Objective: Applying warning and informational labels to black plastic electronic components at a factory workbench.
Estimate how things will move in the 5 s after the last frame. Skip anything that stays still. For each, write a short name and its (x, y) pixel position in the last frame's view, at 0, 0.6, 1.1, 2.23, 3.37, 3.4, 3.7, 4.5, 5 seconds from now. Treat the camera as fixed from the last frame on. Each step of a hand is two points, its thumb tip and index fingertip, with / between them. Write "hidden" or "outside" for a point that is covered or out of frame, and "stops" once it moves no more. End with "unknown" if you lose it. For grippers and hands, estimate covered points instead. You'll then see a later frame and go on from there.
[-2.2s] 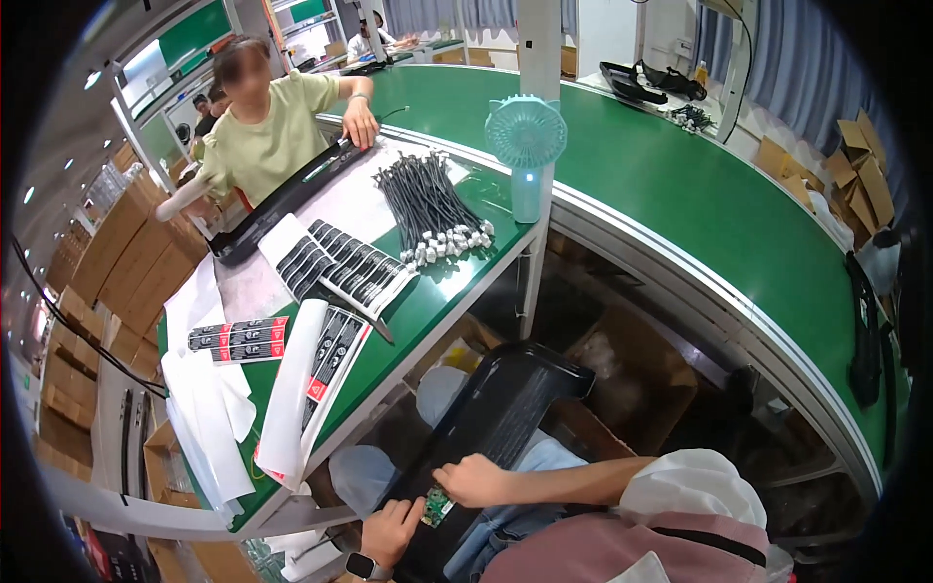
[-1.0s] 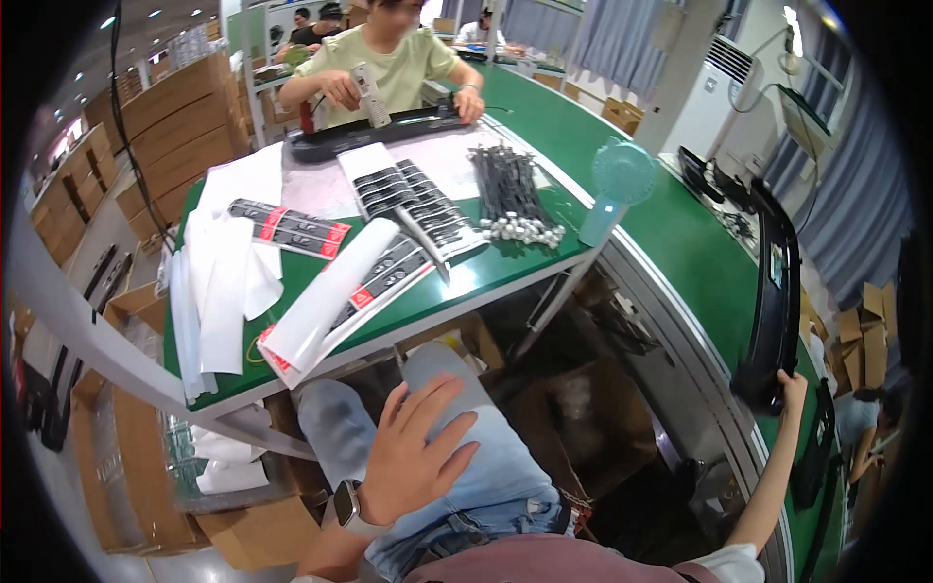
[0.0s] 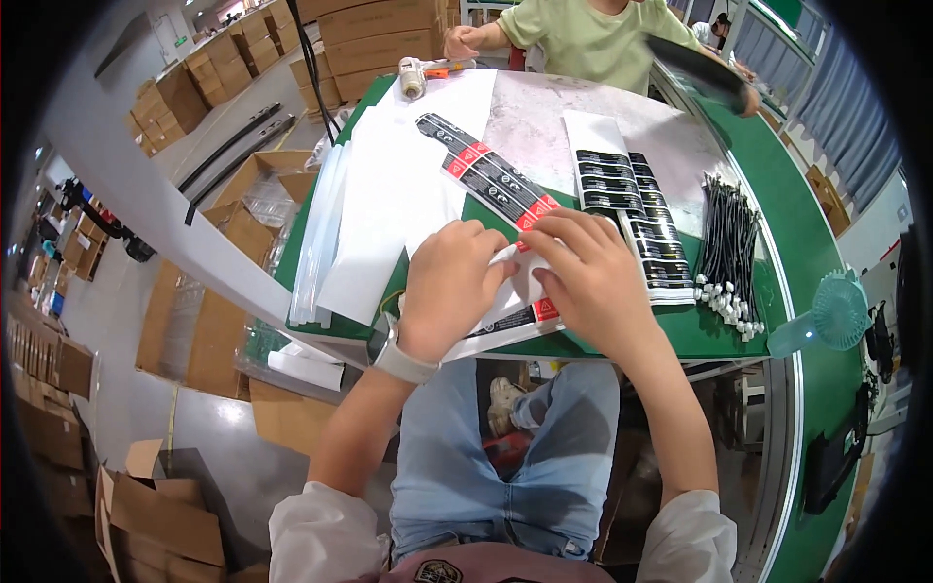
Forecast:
black plastic panel with circuit board: hidden hidden hidden hidden outside hidden hidden (577, 533) (531, 424)
white backing paper sheet: (513, 280) (548, 318) (550, 335) (371, 210) stops
red and black warning label: hidden hidden hidden (558, 362) hidden hidden hidden (720, 490) (598, 435)
left hand: (512, 265)/(499, 254) (524, 301)/(530, 280) (517, 332)/(535, 302) (541, 363)/(547, 365) (515, 413)/(507, 419) (525, 417)/(517, 422) (579, 444)/(573, 448) (451, 494)/(521, 428) (412, 429)/(422, 407)
right hand: (546, 269)/(535, 241) (557, 296)/(547, 285) (554, 299)/(539, 300) (523, 410)/(529, 432) unknown

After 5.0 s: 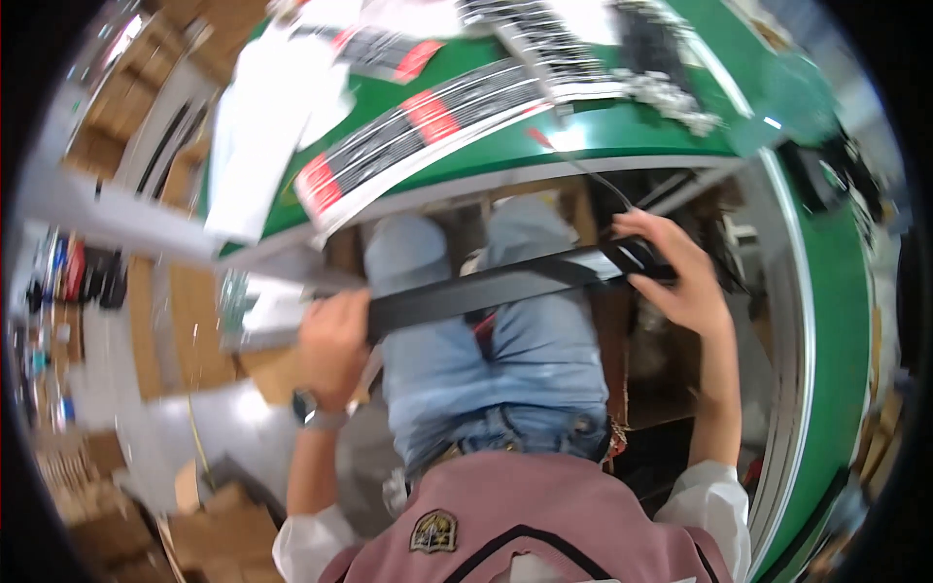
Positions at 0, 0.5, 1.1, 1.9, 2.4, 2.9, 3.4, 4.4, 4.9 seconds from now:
black plastic panel with circuit board: (496, 287) (433, 297) (413, 306) (421, 320) (431, 316) (434, 312) (500, 278) (495, 274) (547, 239)
red and black warning label: (561, 270) (395, 323) (386, 331) (388, 345) (390, 344) (388, 343) (389, 322) hidden hidden
left hand: (366, 326)/(367, 297) (344, 321)/(351, 310) (352, 342)/(346, 347) (358, 343)/(340, 360) (349, 342)/(325, 370) (349, 343)/(323, 368) (354, 331)/(346, 315) (414, 310)/(408, 298) (539, 175)/(565, 127)
right hand: (639, 287)/(628, 224) (461, 304)/(459, 301) (435, 313)/(436, 308) (439, 325)/(451, 325) (435, 327)/(448, 327) (431, 327)/(451, 325) (458, 323)/(420, 290) (709, 40)/(715, 55) (695, 31)/(703, 38)

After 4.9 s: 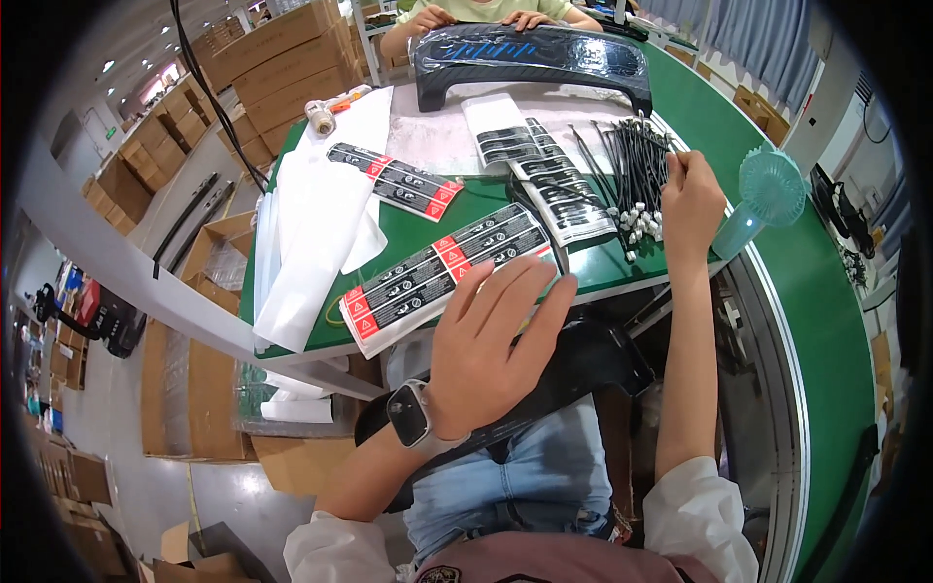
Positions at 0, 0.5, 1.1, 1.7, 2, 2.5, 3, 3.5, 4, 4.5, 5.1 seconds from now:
black plastic panel with circuit board: (547, 372) (547, 372) (547, 372) (461, 388) (462, 392) (503, 384) (520, 413) (624, 421) (839, 313) (802, 259) (802, 259)
black plastic panel with circuit board: (848, 510) (848, 510) (848, 510) (848, 510) (848, 510) (848, 510) (848, 510) (848, 510) (848, 510) (857, 439) hidden
black cable with white connectors: (668, 140) (593, 410) (371, 472) (343, 438) (341, 428) (328, 420) (314, 411) hidden hidden hidden hidden
left hand: (542, 321)/(560, 288) (544, 400)/(580, 359) (449, 475)/(460, 454) (422, 432)/(422, 421) (420, 432)/(422, 422) (429, 425)/(450, 398) (392, 421)/(392, 411) (498, 482)/(503, 470) (550, 493)/(561, 489) (533, 461)/(535, 458) (648, 517)/(679, 469)
right hand: (673, 156)/(680, 160) (572, 417)/(589, 402) (463, 469)/(477, 463) (479, 419)/(479, 393) (477, 417)/(482, 387) (476, 421)/(485, 392) (593, 362)/(591, 327) (747, 485)/(751, 468) (845, 377)/(843, 375) (841, 428)/(850, 428) unknown

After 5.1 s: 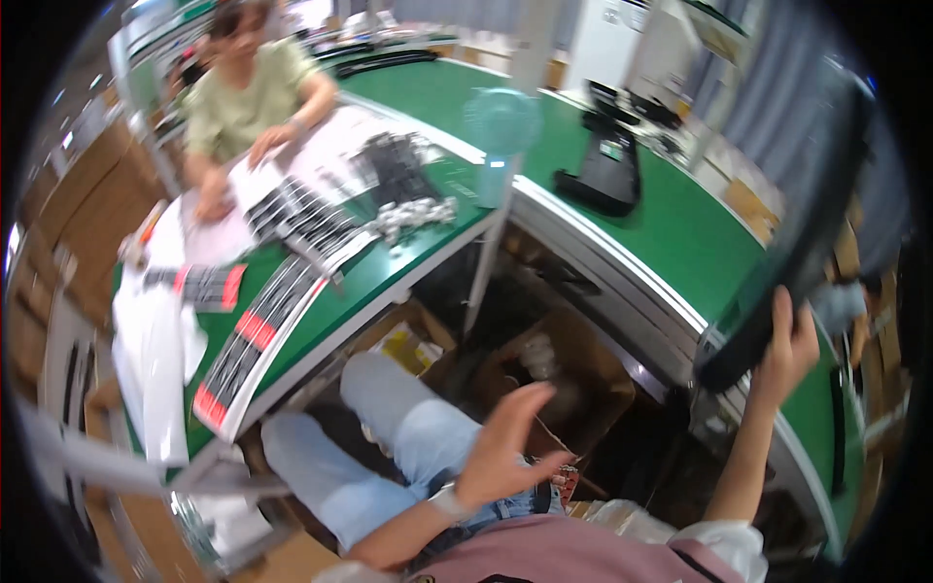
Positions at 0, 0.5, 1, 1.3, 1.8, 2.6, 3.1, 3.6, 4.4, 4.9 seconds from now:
black plastic panel with circuit board: (795, 240) (494, 398) (404, 440) (416, 438) (416, 438) (416, 438) (416, 438) (407, 434) (397, 471) (402, 470)
red and black warning label: hidden (245, 360) (245, 360) (245, 360) (255, 347) (259, 411) (376, 472) (382, 446) (362, 511) (370, 509)
left hand: (559, 451)/(550, 396) (367, 506)/(363, 455) (308, 490)/(299, 467) (254, 386)/(236, 355) (263, 362)/(238, 332) (208, 339)/(245, 337) (272, 451)/(270, 445) (326, 476)/(319, 460) (340, 532)/(336, 541) (345, 531)/(337, 543)
right hand: (780, 292)/(774, 296) (471, 488)/(470, 483) (272, 328)/(258, 316) (276, 337)/(266, 323) (276, 336)/(263, 322) (304, 421)/(290, 421) (412, 445)/(400, 437) (429, 420)/(420, 410) (385, 468)/(375, 455) (390, 468)/(377, 453)

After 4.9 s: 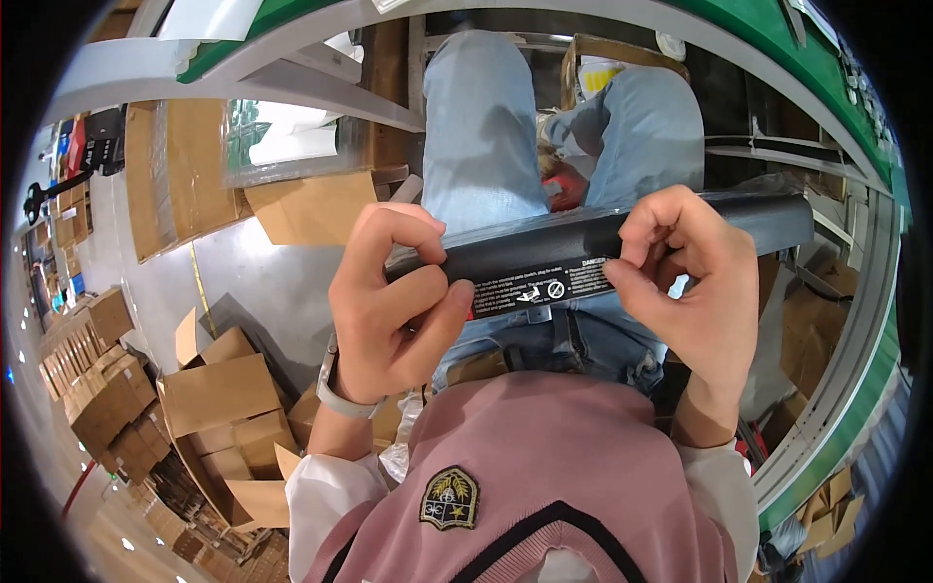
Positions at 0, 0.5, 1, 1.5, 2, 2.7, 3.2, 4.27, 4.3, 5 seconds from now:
black plastic panel with circuit board: (590, 248) (576, 250) (587, 251) (585, 252) (593, 224) (617, 194) (721, 219) (589, 199) stops
red and black warning label: (528, 289) (517, 288) (521, 289) (520, 293) (514, 260) hidden hidden hidden hidden hidden
black cable with white connectors: hidden hidden hidden hidden hidden hidden hidden (363, 232) (366, 227) (360, 197)
left hand: (460, 293)/(431, 305) (453, 289)/(427, 299) (454, 299)/(380, 314) (455, 295)/(382, 297) (438, 255)/(397, 265) (473, 152)/(462, 130) (667, 119)/(697, 75) (487, 220)/(493, 204) (485, 215)/(489, 200) (481, 205)/(487, 188)
right hand: (615, 266)/(632, 239) (611, 265)/(631, 247) (608, 270)/(633, 248) (608, 271)/(633, 255) (620, 261)/(586, 213) unknown

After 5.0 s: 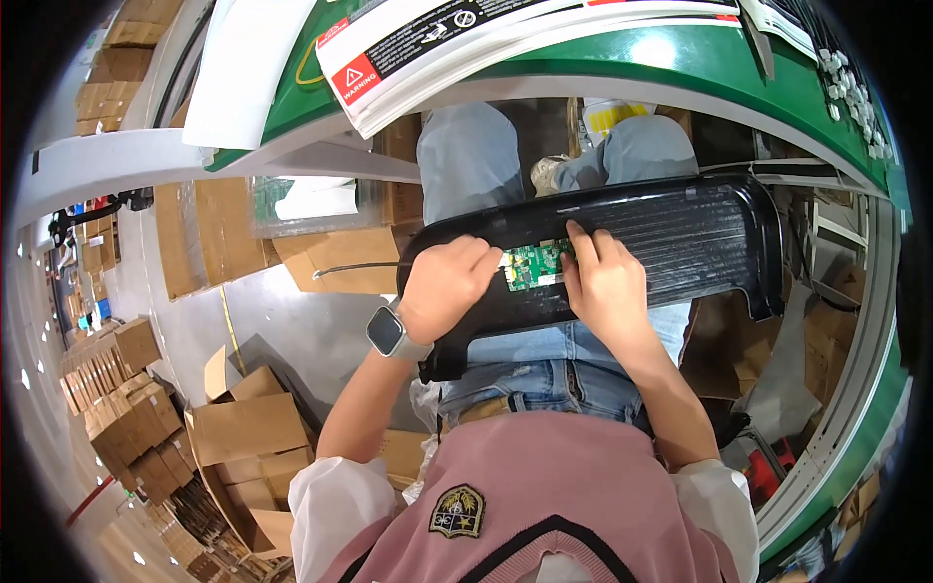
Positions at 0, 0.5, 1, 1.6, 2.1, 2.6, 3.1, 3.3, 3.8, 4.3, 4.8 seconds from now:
black plastic panel with circuit board: (590, 259) (618, 245) (581, 277) hidden hidden hidden hidden hidden hidden hidden hidden
black plastic panel with circuit board: hidden (788, 559) (788, 559) (788, 559) (788, 559) hidden hidden hidden hidden (824, 519) (845, 496)
red and black warning label: hidden hidden hidden hidden hidden outside outside outside (759, 269) (822, 530) hidden
black cable with white connectors: (382, 264) (342, 283) (295, 307) hidden hidden hidden hidden hidden hidden hidden hidden
left hand: (490, 268)/(495, 253) (494, 246)/(502, 208) (430, 280)/(429, 267) (494, 381)/(505, 389) (498, 280)/(509, 276) outside outside outside outside outside (785, 510)/(851, 447)
right hand: (570, 259)/(575, 225) (615, 228)/(618, 195) (749, 278)/(749, 253) (848, 473)/(843, 467) unknown

